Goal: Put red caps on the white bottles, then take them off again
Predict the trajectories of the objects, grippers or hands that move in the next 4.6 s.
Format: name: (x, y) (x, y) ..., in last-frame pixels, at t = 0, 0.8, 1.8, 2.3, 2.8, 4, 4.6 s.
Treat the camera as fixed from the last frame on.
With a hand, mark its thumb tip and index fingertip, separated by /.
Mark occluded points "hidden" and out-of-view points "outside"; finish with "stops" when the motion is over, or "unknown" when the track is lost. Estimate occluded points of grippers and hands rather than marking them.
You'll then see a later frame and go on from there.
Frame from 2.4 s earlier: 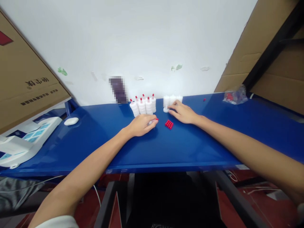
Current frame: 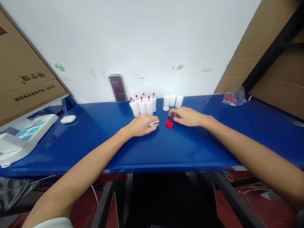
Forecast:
white nozzle lid: (153, 124) (153, 123) (166, 106) stops
small red cap: hidden hidden (154, 118) (156, 118) (159, 114) (173, 118) (171, 120)
left hand: (157, 125)/(157, 125) (157, 125)/(157, 125) (153, 115)/(153, 123) (158, 120)/(154, 124) (159, 119)/(158, 118) (156, 122)/(158, 122) (156, 122)/(157, 122)
right hand: (174, 119)/(170, 118) (172, 119)/(170, 120) (172, 101)/(171, 101) (167, 102)/(168, 104) (157, 117)/(164, 119) (176, 120)/(177, 120) (175, 121)/(174, 122)

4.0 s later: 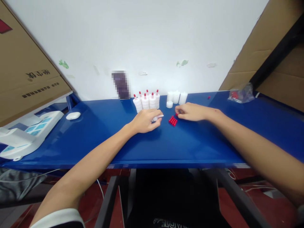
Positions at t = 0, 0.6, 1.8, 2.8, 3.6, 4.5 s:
white nozzle lid: (157, 118) (156, 118) (158, 117) (170, 101) hidden (170, 102)
small red cap: hidden hidden hidden (159, 116) (161, 110) (178, 116)
left hand: (160, 119)/(162, 119) (160, 118)/(161, 119) (163, 119)/(165, 109) (157, 117)/(156, 121) (161, 116)/(160, 116) (162, 118)/(164, 113)
right hand: (179, 117)/(180, 117) (178, 118)/(177, 119) (165, 116)/(167, 118) (174, 94)/(174, 98) (158, 113)/(164, 116) (177, 116)/(184, 118)

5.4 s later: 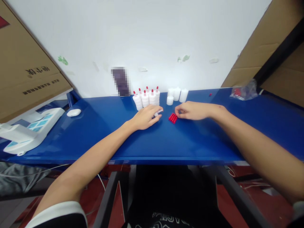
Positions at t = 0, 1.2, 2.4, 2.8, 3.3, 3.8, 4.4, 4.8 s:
white nozzle lid: (157, 114) (159, 113) (171, 95) stops
small red cap: hidden hidden (159, 108) (163, 112) (171, 112) (179, 113) stops
left hand: (161, 116)/(163, 112) (163, 115)/(164, 108) (159, 109)/(160, 111) (163, 116)/(162, 114) (162, 115)/(165, 115) (162, 117)/(160, 119) stops
right hand: (181, 117)/(183, 119) (171, 109)/(172, 110) (173, 91)/(174, 94) (166, 106)/(171, 109) (171, 101)/(179, 107) (179, 114)/(184, 114) (181, 116)/(180, 116) (183, 113)/(180, 114)

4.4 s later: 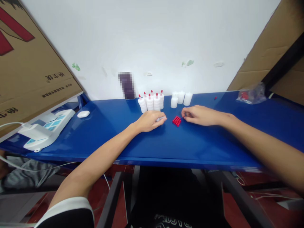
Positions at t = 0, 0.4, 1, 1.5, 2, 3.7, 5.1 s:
stack of white nozzle lids: (142, 104) (142, 104) (142, 104) (142, 104) (142, 104) (139, 105) (165, 123)
white nozzle lid: (160, 119) (160, 119) (160, 119) (160, 119) (159, 119) (175, 96) (175, 97)
small red cap: (139, 96) (139, 96) (139, 96) (139, 96) (139, 96) (133, 97) (172, 119)
left hand: (166, 119)/(164, 122) (166, 119)/(164, 122) (166, 120)/(164, 122) (166, 119)/(163, 122) (166, 119)/(163, 122) (140, 100)/(137, 98) (173, 127)/(171, 125)
right hand: (185, 119)/(185, 119) (187, 116)/(184, 117) (186, 119)/(183, 120) (184, 122)/(178, 116) (185, 121)/(182, 118) (181, 93)/(187, 97) (170, 123)/(177, 126)

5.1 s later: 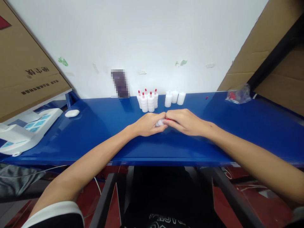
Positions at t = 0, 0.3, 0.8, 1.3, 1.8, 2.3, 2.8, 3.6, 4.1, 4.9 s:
stack of white nozzle lids: (159, 123) (155, 117) (154, 116) (154, 117) (154, 117) (154, 118) (154, 118) (153, 117) (152, 116) (152, 119)
white nozzle lid: (161, 122) (157, 117) (155, 115) (156, 116) (155, 117) (156, 117) (156, 117) (174, 108) (175, 104) (175, 104)
small red cap: (166, 118) (170, 117) (177, 116) (179, 123) (178, 125) (176, 125) (175, 125) stops
left hand: (167, 126)/(165, 124) (159, 119)/(167, 111) (159, 119)/(162, 113) (160, 120)/(161, 114) (160, 120)/(161, 115) (160, 120)/(161, 115) (160, 120)/(161, 115) (159, 115)/(159, 117) (158, 114)/(158, 117) (152, 117)/(155, 119)
right hand: (164, 122)/(170, 126) (171, 109)/(184, 118) (176, 116)/(181, 118) (179, 124)/(187, 125) (181, 127)/(184, 128) (178, 126)/(178, 128) (177, 126)/(177, 129) (177, 106)/(178, 109) (178, 104)/(178, 105) (178, 116)/(189, 122)

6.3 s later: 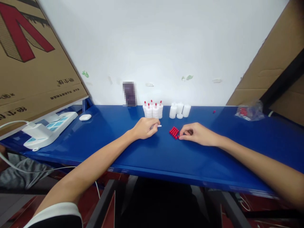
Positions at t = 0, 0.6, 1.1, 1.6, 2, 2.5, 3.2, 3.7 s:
stack of white nozzle lids: (154, 127) (156, 127) (154, 127) (162, 135) (158, 129) (154, 122) (163, 131) (157, 126)
white nozzle lid: (156, 126) (158, 127) (157, 126) (165, 134) (177, 120) (181, 112) (179, 114) (179, 114)
small red cap: hidden hidden hidden hidden hidden (158, 122) (169, 131) hidden
left hand: (156, 124)/(158, 127) (159, 126)/(160, 128) (159, 125)/(159, 128) (170, 134)/(169, 135) (163, 123)/(167, 120) (155, 122)/(158, 125) (169, 135)/(167, 133) (161, 127)/(165, 125)
right hand: (178, 138)/(181, 139) (178, 137)/(181, 139) (176, 139)/(185, 140) (173, 142)/(175, 140) (183, 117)/(182, 121) (184, 108)/(185, 110) (168, 135)/(169, 133) (179, 124)/(189, 131)

